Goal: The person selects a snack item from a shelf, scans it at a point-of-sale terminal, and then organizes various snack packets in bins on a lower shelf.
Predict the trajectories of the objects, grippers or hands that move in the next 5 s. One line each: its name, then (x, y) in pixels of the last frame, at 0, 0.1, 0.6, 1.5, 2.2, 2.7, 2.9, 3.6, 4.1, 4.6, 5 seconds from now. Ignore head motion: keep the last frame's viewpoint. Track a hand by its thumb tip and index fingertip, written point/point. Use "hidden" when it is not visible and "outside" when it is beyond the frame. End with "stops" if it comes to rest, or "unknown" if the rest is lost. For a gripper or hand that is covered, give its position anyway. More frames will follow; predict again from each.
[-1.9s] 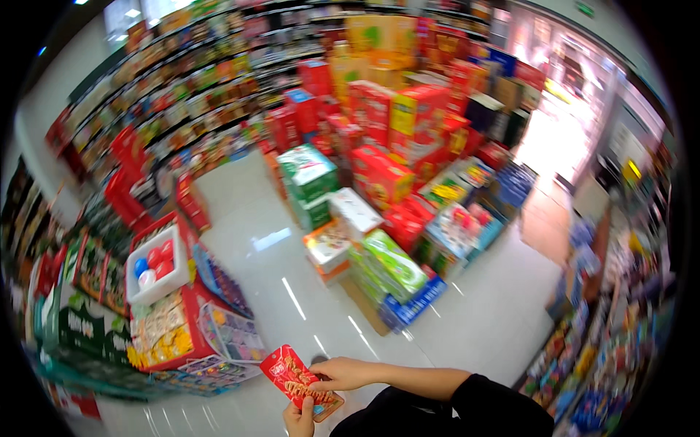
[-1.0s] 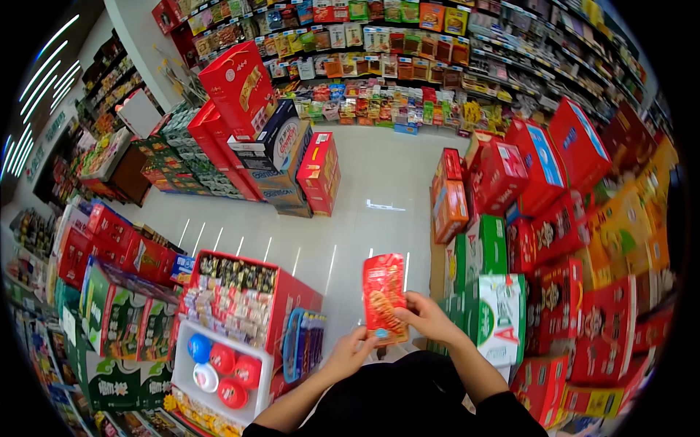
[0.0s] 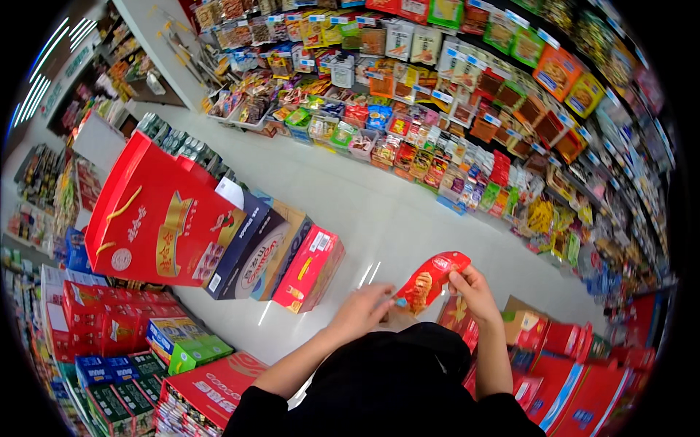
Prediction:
red snack pouch: (430, 281) (420, 219) (397, 110) (358, 110) stops
left hand: (390, 299)/(387, 294) (379, 223)/(378, 215) (282, 19)/(313, 4) (310, 89)/(322, 93) (325, 181)/(317, 181) (324, 169)/(322, 177) (343, 175)/(336, 187) (416, 185)/(417, 191) (433, 222)/(432, 224) (452, 180)/(452, 181) (449, 177)/(450, 177)
right hand: (453, 273)/(447, 273) (442, 209)/(436, 209) (414, 102)/(411, 109) (364, 108)/(365, 112) (379, 185)/(387, 189) (384, 185)/(391, 191) (391, 196)/(400, 210) (432, 184)/(428, 188) (433, 227)/(434, 232) (454, 167)/(456, 162) (467, 145)/(467, 141)

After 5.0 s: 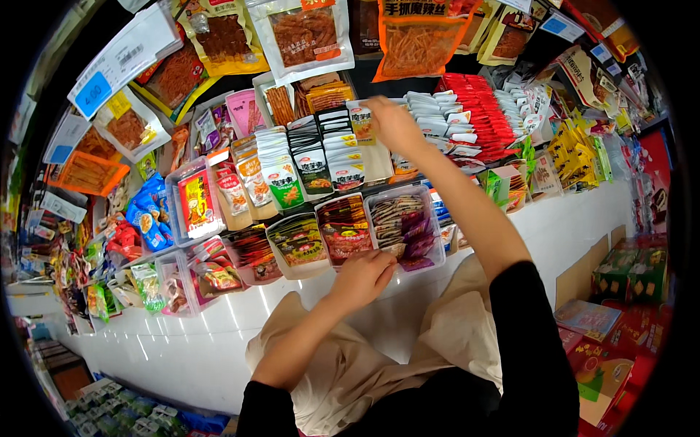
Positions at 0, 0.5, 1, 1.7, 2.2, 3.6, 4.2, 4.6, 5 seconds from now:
small white and yellow snack packet: (362, 122) (364, 124) (372, 135) (373, 137) (373, 129) (369, 123) stops
left hand: (391, 268)/(391, 262) (375, 275)/(375, 265) (396, 271)/(397, 260) (387, 274)/(387, 263) (388, 276)/(386, 266) (370, 277)/(376, 268) (361, 257)/(361, 248) (363, 260)/(364, 246) (377, 260)/(380, 247)
right hand: (373, 119)/(364, 106) (372, 113)/(367, 107) (380, 135)/(373, 135) (381, 131)/(368, 117) (381, 112)/(368, 111) (366, 111)/(362, 93) (435, 189)/(430, 181) (441, 188)/(438, 178) (406, 182)/(411, 150)

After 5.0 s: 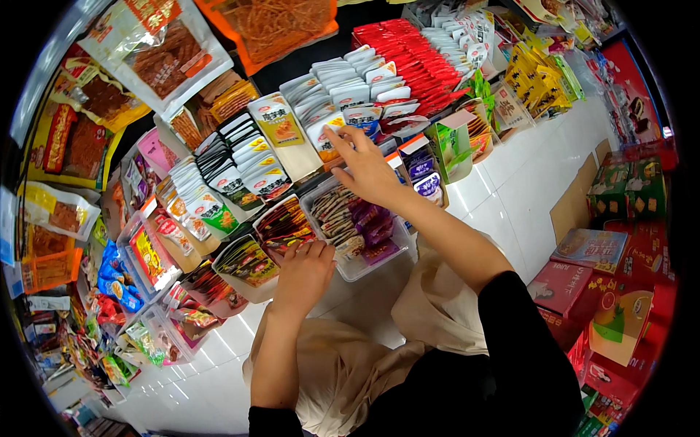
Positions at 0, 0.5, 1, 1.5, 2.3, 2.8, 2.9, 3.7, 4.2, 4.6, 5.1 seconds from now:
right hand: (338, 169)/(330, 132) (364, 148)/(367, 140) (384, 121)/(394, 104) (365, 124)/(377, 87) (365, 130)/(379, 94) (438, 89)/(447, 69) (473, 78)/(484, 66) (490, 111)/(490, 113) (496, 98)/(490, 102) (496, 95)/(489, 95) (481, 82)/(475, 80)

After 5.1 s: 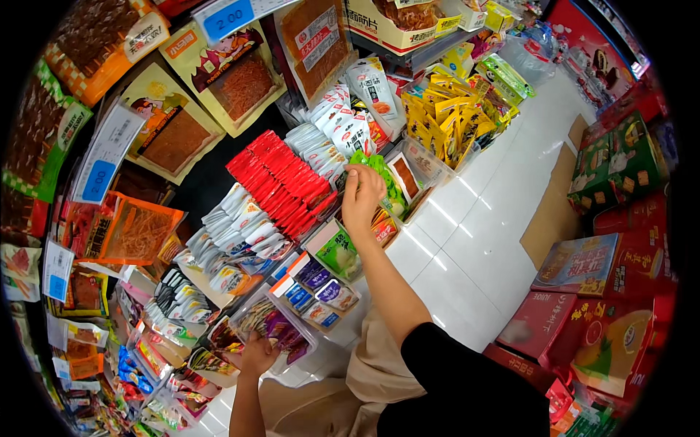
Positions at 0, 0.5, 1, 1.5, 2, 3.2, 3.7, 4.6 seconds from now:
left hand: (277, 349)/(268, 352) (283, 348)/(275, 348) (281, 339)/(282, 337) (263, 345)/(258, 349) (290, 350)/(264, 337) (349, 320)/(323, 291) (393, 231)/(370, 206) (425, 266)/(402, 245)
right hand: (353, 173)/(349, 170) (383, 205)/(382, 199) (400, 229)/(394, 214) (372, 173)/(362, 165) (412, 149)/(399, 148) (358, 131)/(350, 118) (342, 106)/(336, 96) (342, 101)/(324, 94)

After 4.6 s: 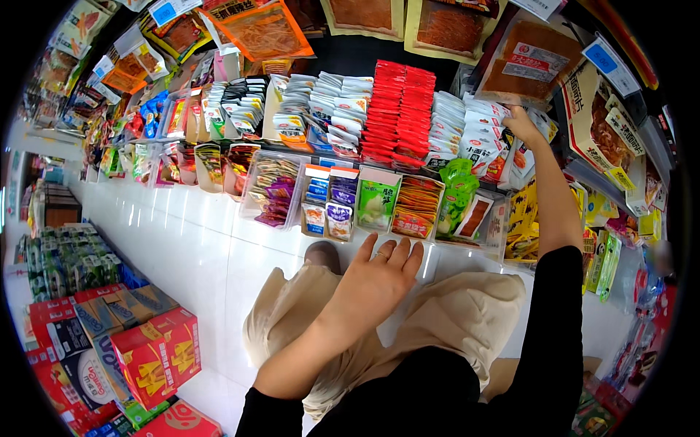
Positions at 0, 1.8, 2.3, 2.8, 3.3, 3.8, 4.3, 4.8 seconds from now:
left hand: (408, 278)/(415, 247) (410, 284)/(419, 259) (409, 285)/(418, 259) (414, 286)/(422, 261) (412, 282)/(419, 259) (407, 281)/(413, 260) (407, 273)/(408, 249) (337, 257)/(336, 234)
right hand: (503, 122)/(498, 101) (452, 160)/(460, 135) (467, 166)/(471, 152) (474, 179)/(478, 175) (480, 176)/(484, 176) (483, 182)/(486, 171) (476, 184)/(479, 168) (413, 150)/(411, 131)

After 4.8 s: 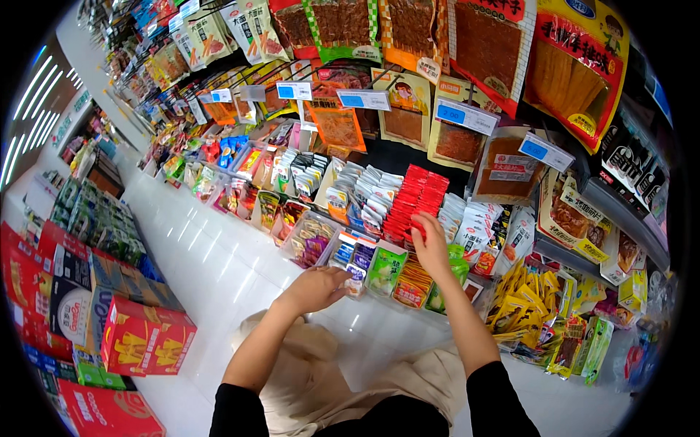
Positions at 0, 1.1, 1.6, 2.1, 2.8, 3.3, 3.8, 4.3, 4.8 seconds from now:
orange bag of spicy strips: (338, 125) (308, 152) (299, 169) (253, 182) (287, 201) (297, 196) (308, 197) stops
dark brown snack bag: (348, 87) (348, 87) (348, 87) (345, 105) (336, 117) (341, 109) stops
pale yellow cartoon snack bag: (460, 129) (460, 129) (460, 129) (460, 129) (460, 129) (460, 129) (476, 135) (474, 138) (470, 143)
left hand: (345, 291)/(349, 276) (290, 188)/(310, 183) (297, 188)/(304, 182) (249, 196)/(252, 191) (281, 212)/(289, 213) (287, 206)/(296, 205) (301, 210)/(307, 214) (304, 210)/(311, 213) (305, 211)/(312, 212)
right hand: (416, 230)/(417, 217) (318, 155)/(323, 158) (317, 162)/(324, 165) (360, 102)/(392, 97) (351, 107)/(365, 101) (371, 124)/(378, 122) (467, 150)/(475, 162) (476, 158)/(467, 147) (468, 169)/(463, 157)

